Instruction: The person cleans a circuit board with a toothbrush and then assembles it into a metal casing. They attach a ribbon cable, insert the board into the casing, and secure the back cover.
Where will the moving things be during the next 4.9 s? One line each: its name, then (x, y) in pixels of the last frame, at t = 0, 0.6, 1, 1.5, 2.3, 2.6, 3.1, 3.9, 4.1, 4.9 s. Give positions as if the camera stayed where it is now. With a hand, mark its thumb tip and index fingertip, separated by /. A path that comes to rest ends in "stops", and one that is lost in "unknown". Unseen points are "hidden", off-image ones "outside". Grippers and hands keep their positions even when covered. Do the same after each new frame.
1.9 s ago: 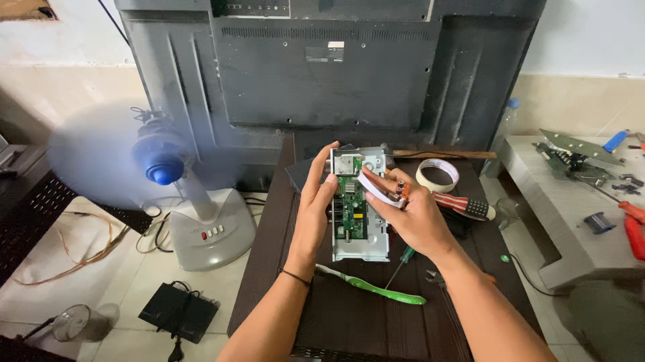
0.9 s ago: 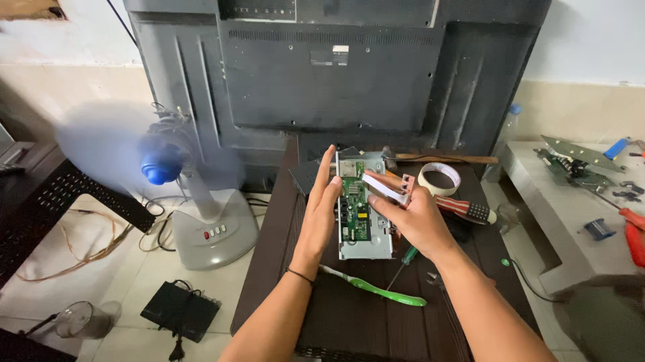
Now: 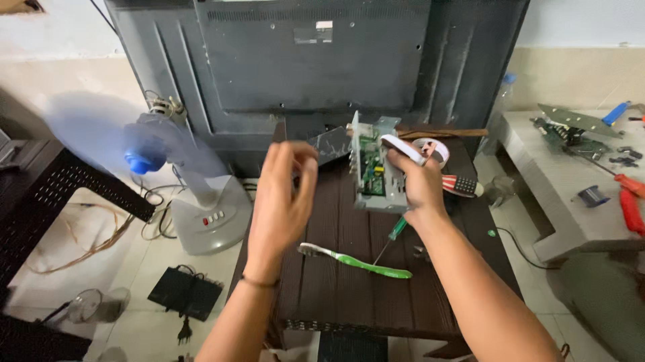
metal chassis with green circuit board and ribbon cable: (378, 166) (361, 178) (357, 210) (352, 215) (353, 215) (352, 215) (341, 210) stops
left hand: (311, 166)/(319, 158) (310, 203)/(317, 189) (322, 190)/(316, 168) (318, 196)/(316, 170) (318, 196)/(314, 168) (317, 196)/(308, 166) (305, 194)/(300, 166) (301, 193)/(295, 158) stops
right hand: (385, 153)/(392, 142) (368, 164)/(364, 148) (363, 192)/(357, 178) (360, 197)/(357, 179) (364, 197)/(357, 180) (361, 200)/(358, 181) (392, 191)/(379, 167) (367, 194)/(370, 173) (371, 188)/(374, 168) (371, 186)/(368, 169)

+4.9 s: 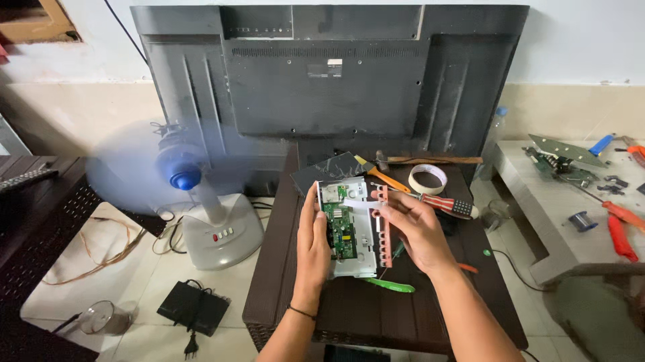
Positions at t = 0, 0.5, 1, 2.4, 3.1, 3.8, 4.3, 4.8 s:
metal chassis with green circuit board and ribbon cable: (348, 228) (317, 215) (308, 214) (290, 213) (323, 218) (353, 234) (348, 237) (348, 237)
black plastic front panel strip: (445, 222) (445, 222) (445, 222) (409, 200) (403, 194) (392, 200) stops
left hand: (317, 214)/(313, 183) (288, 212)/(277, 188) (278, 213)/(267, 195) (261, 217)/(251, 201) (293, 208)/(284, 188) (336, 208)/(333, 196) (325, 198)/(312, 170) (306, 178)/(297, 171)
right hand: (379, 208)/(376, 193) (434, 198)/(436, 206) (441, 292)/(441, 255) (427, 215)/(428, 201) (409, 215)/(420, 200) (398, 219)/(406, 209) (399, 217)/(407, 207) (396, 212)/(405, 197)

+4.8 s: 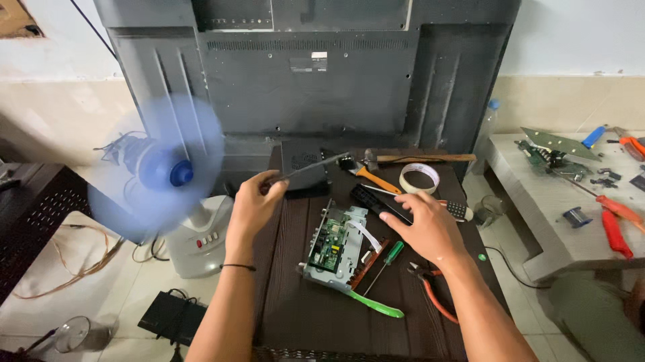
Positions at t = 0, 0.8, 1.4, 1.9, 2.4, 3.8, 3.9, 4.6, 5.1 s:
metal chassis with green circuit board and ribbon cable: (336, 246) (336, 243) (318, 212) (309, 215) (312, 217) (306, 222) (303, 221) (305, 213) (306, 213)
black vented metal cover: (305, 169) (412, 166) (403, 168) (375, 172) (326, 203) (316, 204) (314, 202) (320, 203) (321, 203)
left hand: (289, 184)/(280, 175) (339, 244)/(314, 234) (300, 211)/(295, 202) (294, 219)/(289, 203) (297, 213)/(298, 191) (301, 209)/(292, 190) (306, 207)/(292, 189) (325, 214)/(299, 185) (320, 214)/(293, 187)
right hand: (386, 219)/(396, 201) (437, 174)/(437, 173) (451, 174)/(447, 164) (389, 218)/(416, 184) (336, 267)/(335, 242) (318, 262)/(315, 228) (319, 262)/(315, 228) (327, 257)/(325, 221) (329, 256)/(327, 223)

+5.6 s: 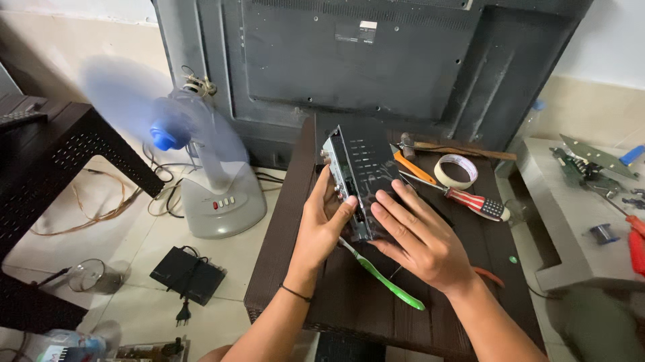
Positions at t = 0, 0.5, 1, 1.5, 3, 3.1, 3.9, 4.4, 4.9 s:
metal chassis with green circuit board and ribbon cable: (343, 187) (333, 190) (333, 188) (340, 194) (366, 180) (350, 189) (341, 193) (350, 194) (349, 191)
black vented metal cover: (374, 177) (366, 180) (360, 180) (363, 185) (389, 175) (372, 181) (361, 183) (373, 183) (374, 181)
left hand: (362, 192)/(331, 158) (388, 209)/(329, 161) (368, 195)/(325, 158) (367, 184)/(333, 163) (361, 203)/(340, 167) (363, 198)/(325, 160) (354, 198)/(315, 160) (378, 200)/(343, 172) (365, 202)/(342, 172)
right hand: (367, 235)/(370, 209) (370, 238)/(367, 216) (357, 239)/(361, 207) (357, 239)/(360, 205) (376, 227)/(391, 206) (361, 236)/(368, 220) (357, 246)/(361, 214) (374, 224)/(377, 178) (374, 220)/(375, 176)

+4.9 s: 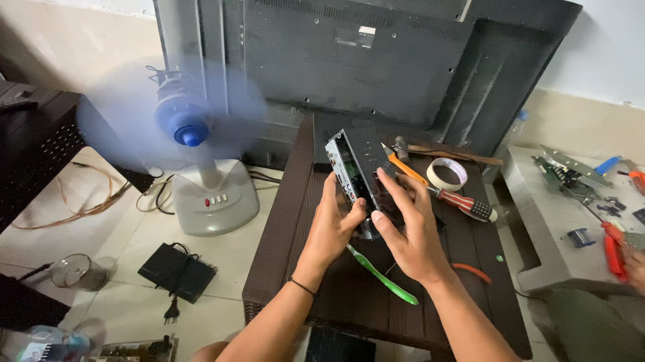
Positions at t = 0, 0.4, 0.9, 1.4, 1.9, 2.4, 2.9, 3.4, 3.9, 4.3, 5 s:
metal chassis with green circuit board and ribbon cable: (349, 187) (346, 185) (358, 186) (361, 195) (364, 195) (363, 195) (371, 198) (362, 207) (357, 207) (366, 205) (367, 198)
black vented metal cover: (375, 176) (369, 179) (419, 171) (455, 198) (430, 212) (421, 209) (426, 203) (408, 230) (388, 219) (408, 217) (432, 246)
left hand: (365, 197)/(342, 168) (358, 198)/(342, 171) (354, 198)/(339, 167) (344, 191)/(347, 168) (367, 204)/(358, 178) (377, 209)/(353, 173) (380, 207)/(361, 173) (349, 189)/(360, 185) (352, 191)/(363, 183) (348, 189)/(359, 182) (349, 185)/(352, 160)
right hand: (374, 214)/(376, 172) (372, 228)/(384, 174) (405, 215)/(428, 169) (464, 238)/(465, 168) (448, 212)/(403, 173) (375, 242)/(425, 149) (385, 248)/(417, 146) (386, 286)/(373, 168) (390, 276)/(359, 158) (404, 273)/(382, 138) (400, 273)/(404, 189)

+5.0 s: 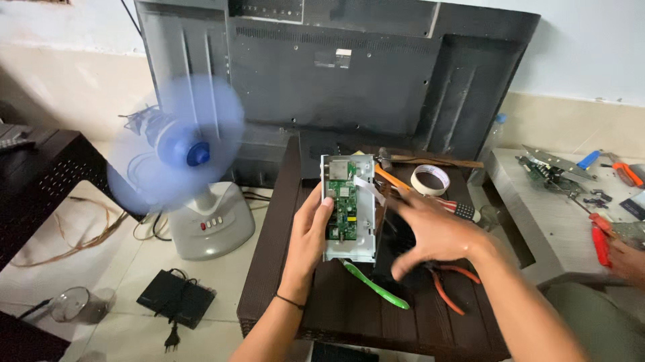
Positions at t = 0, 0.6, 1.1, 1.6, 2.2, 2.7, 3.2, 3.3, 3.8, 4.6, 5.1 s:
metal chassis with green circuit board and ribbon cable: (349, 208) (359, 208) (366, 209) (343, 188) (345, 191) (356, 198) (345, 199) (337, 196) (330, 194) (344, 216) (350, 223)
black vented metal cover: (399, 246) (420, 258) (420, 258) (420, 258) (420, 258) (420, 258) (420, 258) (420, 258) (419, 235) (455, 233) (413, 244)
left hand: (330, 198)/(332, 174) (357, 210)/(341, 176) (351, 212)/(344, 186) (334, 198)/(321, 180) (342, 207)/(323, 176) (306, 192)/(314, 179) (306, 197)/(313, 194) (297, 199)/(305, 186) (292, 201)/(290, 180) (308, 223)/(300, 196) (302, 235)/(312, 221)
right hand: (386, 278)/(386, 198) (370, 202)/(368, 194) (371, 197)/(377, 211) (387, 191)/(392, 168) (360, 229)/(353, 190) (378, 228)/(361, 198) (386, 225)/(369, 190) (409, 215)/(403, 184) (371, 251)/(414, 215) (470, 239)/(435, 217) (419, 231)/(419, 211)

